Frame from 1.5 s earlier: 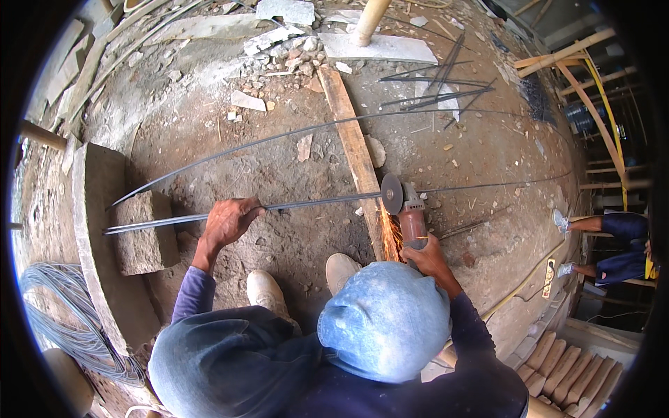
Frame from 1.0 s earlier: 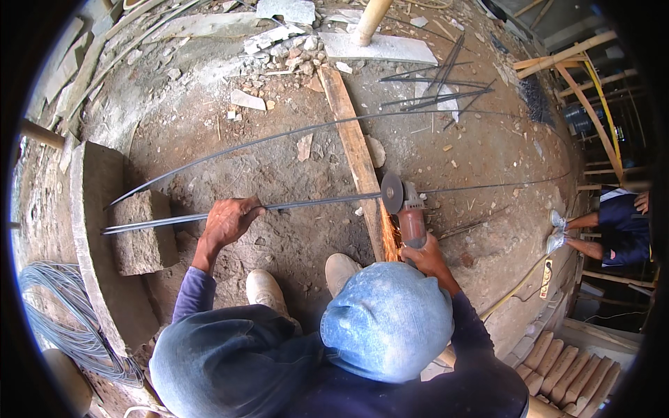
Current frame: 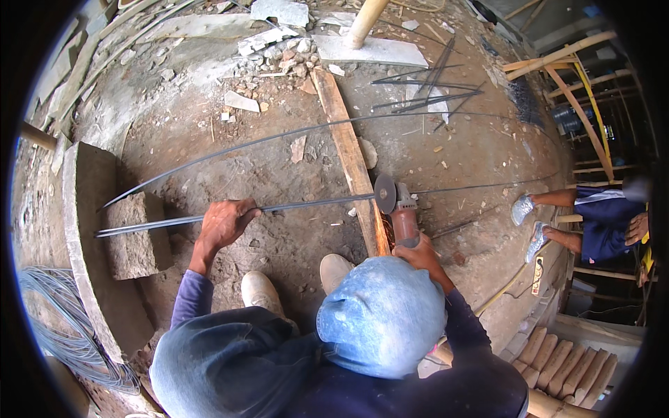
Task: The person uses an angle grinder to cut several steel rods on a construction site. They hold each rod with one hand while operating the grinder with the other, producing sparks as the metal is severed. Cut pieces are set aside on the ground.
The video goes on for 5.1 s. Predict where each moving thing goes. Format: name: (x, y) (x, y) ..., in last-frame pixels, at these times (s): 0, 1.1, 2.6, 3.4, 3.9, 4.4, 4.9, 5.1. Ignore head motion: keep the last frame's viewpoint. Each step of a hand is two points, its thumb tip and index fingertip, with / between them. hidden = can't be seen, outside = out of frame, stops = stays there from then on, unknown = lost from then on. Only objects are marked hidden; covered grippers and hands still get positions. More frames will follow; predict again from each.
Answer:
bundle of thin steel rods: (269, 208) (269, 208) (289, 204) (275, 209) stops
right hand: (397, 249)/(403, 238) (398, 249)/(405, 238) (384, 243)/(394, 228) (388, 247)/(396, 234) (389, 249)/(398, 238) (384, 248)/(393, 234) stops

